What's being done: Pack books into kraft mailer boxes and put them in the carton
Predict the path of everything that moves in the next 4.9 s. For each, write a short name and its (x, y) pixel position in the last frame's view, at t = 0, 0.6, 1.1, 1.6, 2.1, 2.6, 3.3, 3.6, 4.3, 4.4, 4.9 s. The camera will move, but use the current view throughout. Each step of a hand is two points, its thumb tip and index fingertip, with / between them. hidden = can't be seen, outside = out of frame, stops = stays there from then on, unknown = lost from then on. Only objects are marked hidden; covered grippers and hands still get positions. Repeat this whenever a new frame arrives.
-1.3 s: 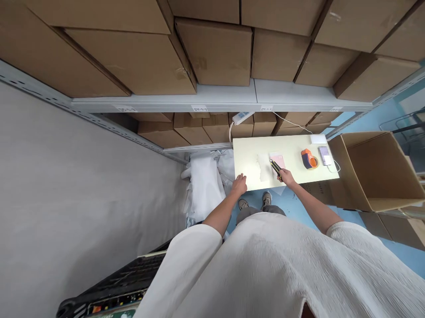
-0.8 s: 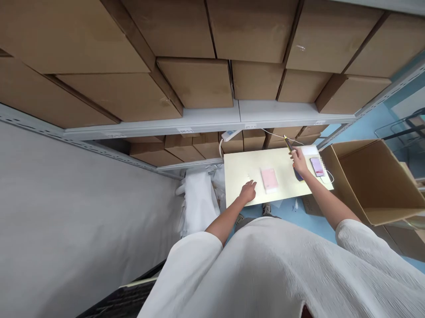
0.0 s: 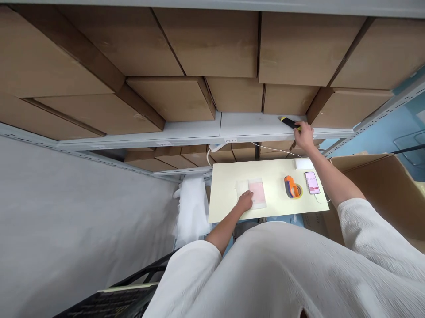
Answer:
pink book in white foam wrap: (256, 193) (258, 193) (257, 194) (245, 196) (241, 195) (237, 195) (219, 178) (219, 178) (225, 178) stops
left hand: (250, 201)/(254, 195) (248, 205)/(251, 196) (249, 207)/(252, 197) (233, 198)/(236, 193) (233, 206)/(235, 198) (232, 206)/(235, 199) (217, 195)/(220, 186) (219, 198)/(222, 188) (221, 202)/(223, 192) (220, 204)/(222, 193) (226, 230)/(224, 217)
right hand: (295, 130)/(294, 124) (265, 191)/(263, 187) (263, 193)/(265, 190) (249, 192)/(250, 193) (249, 199)/(249, 196) (246, 199)/(248, 193) (227, 183)/(230, 178) (228, 182)/(229, 178) (237, 191)/(236, 190) (237, 193)/(236, 192) (236, 213)/(233, 210)

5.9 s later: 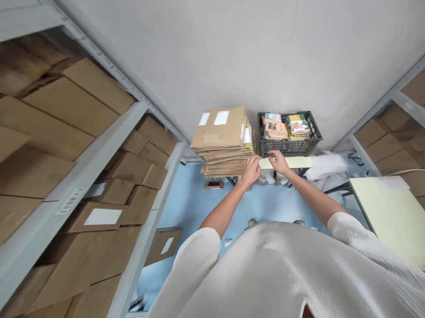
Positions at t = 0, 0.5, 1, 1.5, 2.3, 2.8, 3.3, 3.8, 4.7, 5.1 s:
kraft mailer box with white labels: (220, 127) (220, 127) (218, 129) (218, 128) (218, 127) (217, 127) (216, 127) (222, 128) (229, 129) (254, 124)
left hand: (258, 166)/(263, 158) (222, 151)/(226, 142) (221, 149)/(223, 144) (222, 148)/(222, 142) (222, 146)/(225, 140) (222, 148)/(224, 140) (222, 147)/(224, 141) (219, 148)/(224, 140) (216, 149)/(225, 140) (241, 144)/(251, 135)
right hand: (269, 158)/(267, 154) (239, 151)/(235, 145) (240, 149)/(234, 144) (237, 146)/(234, 143) (237, 144)/(236, 141) (237, 146)/(230, 141) (232, 143)/(227, 142) (238, 145)/(235, 145) (236, 145)/(231, 138) (261, 143)/(256, 134)

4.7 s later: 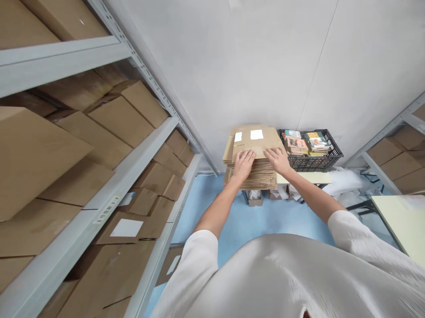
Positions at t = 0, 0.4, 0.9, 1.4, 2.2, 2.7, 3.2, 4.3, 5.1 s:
kraft mailer box with white labels: (257, 143) (284, 139) (373, 166) outside outside outside (424, 227) (420, 225) outside
left hand: (250, 161)/(257, 153) (274, 157)/(282, 149) (357, 177)/(366, 175) outside (412, 200)/outside (404, 202)/(410, 204) (397, 209)/(395, 208) (402, 201)/(406, 200) outside
right hand: (268, 158)/(262, 151) (292, 157)/(286, 148) (377, 186)/(371, 177) outside (421, 215)/(418, 216) outside outside outside outside

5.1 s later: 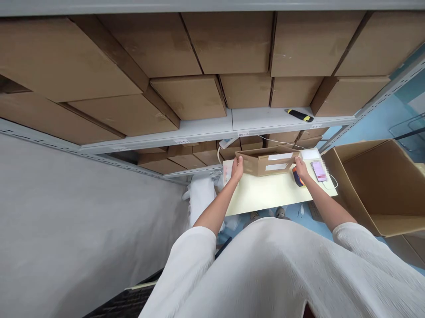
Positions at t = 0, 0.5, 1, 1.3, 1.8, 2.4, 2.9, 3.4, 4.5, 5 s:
kraft mailer box with white labels: (267, 163) (268, 165) (269, 167) (268, 166) (267, 166) (268, 167) (268, 166) (272, 168) (271, 175) (272, 174)
right hand: (293, 156)/(290, 160) (293, 156)/(286, 161) (289, 159)/(290, 163) (286, 159)/(288, 164) (285, 168)/(282, 161) (284, 166)/(288, 148) (284, 164)/(282, 156) (290, 165)/(287, 160) (286, 174)/(283, 165) (297, 175)/(295, 171)

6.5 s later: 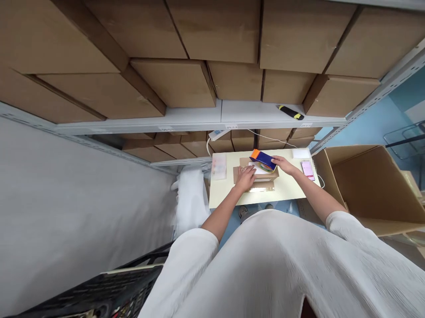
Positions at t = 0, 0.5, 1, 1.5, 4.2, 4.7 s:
orange and blue tape dispenser: (264, 160) (261, 161) (263, 160) (271, 162) (255, 164) (250, 164)
left hand: (255, 176)/(258, 172) (255, 177)/(258, 172) (255, 177)/(257, 171) (253, 175)/(257, 171) (234, 167)/(226, 165) (240, 169)/(233, 168)
right hand: (269, 161)/(267, 159) (264, 168)/(271, 161) (267, 168)/(272, 159) (271, 170)/(274, 162) (264, 167)/(263, 161) (262, 167)/(261, 161)

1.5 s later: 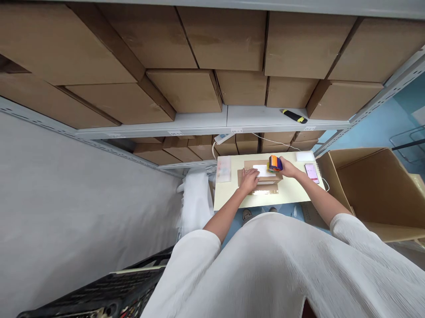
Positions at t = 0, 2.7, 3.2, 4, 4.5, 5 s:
orange and blue tape dispenser: (276, 164) (261, 166) (258, 166) (258, 166) (259, 167) (284, 163)
left hand: (257, 178)/(261, 174) (238, 170)/(231, 168) (244, 172)/(237, 170) (245, 174)/(244, 167) (253, 180)/(250, 163) (252, 179)/(251, 164)
right hand: (275, 173)/(278, 164) (268, 169)/(267, 164) (266, 170)/(265, 163) (266, 170)/(265, 163) (269, 171)/(265, 165) (291, 168)/(290, 162)

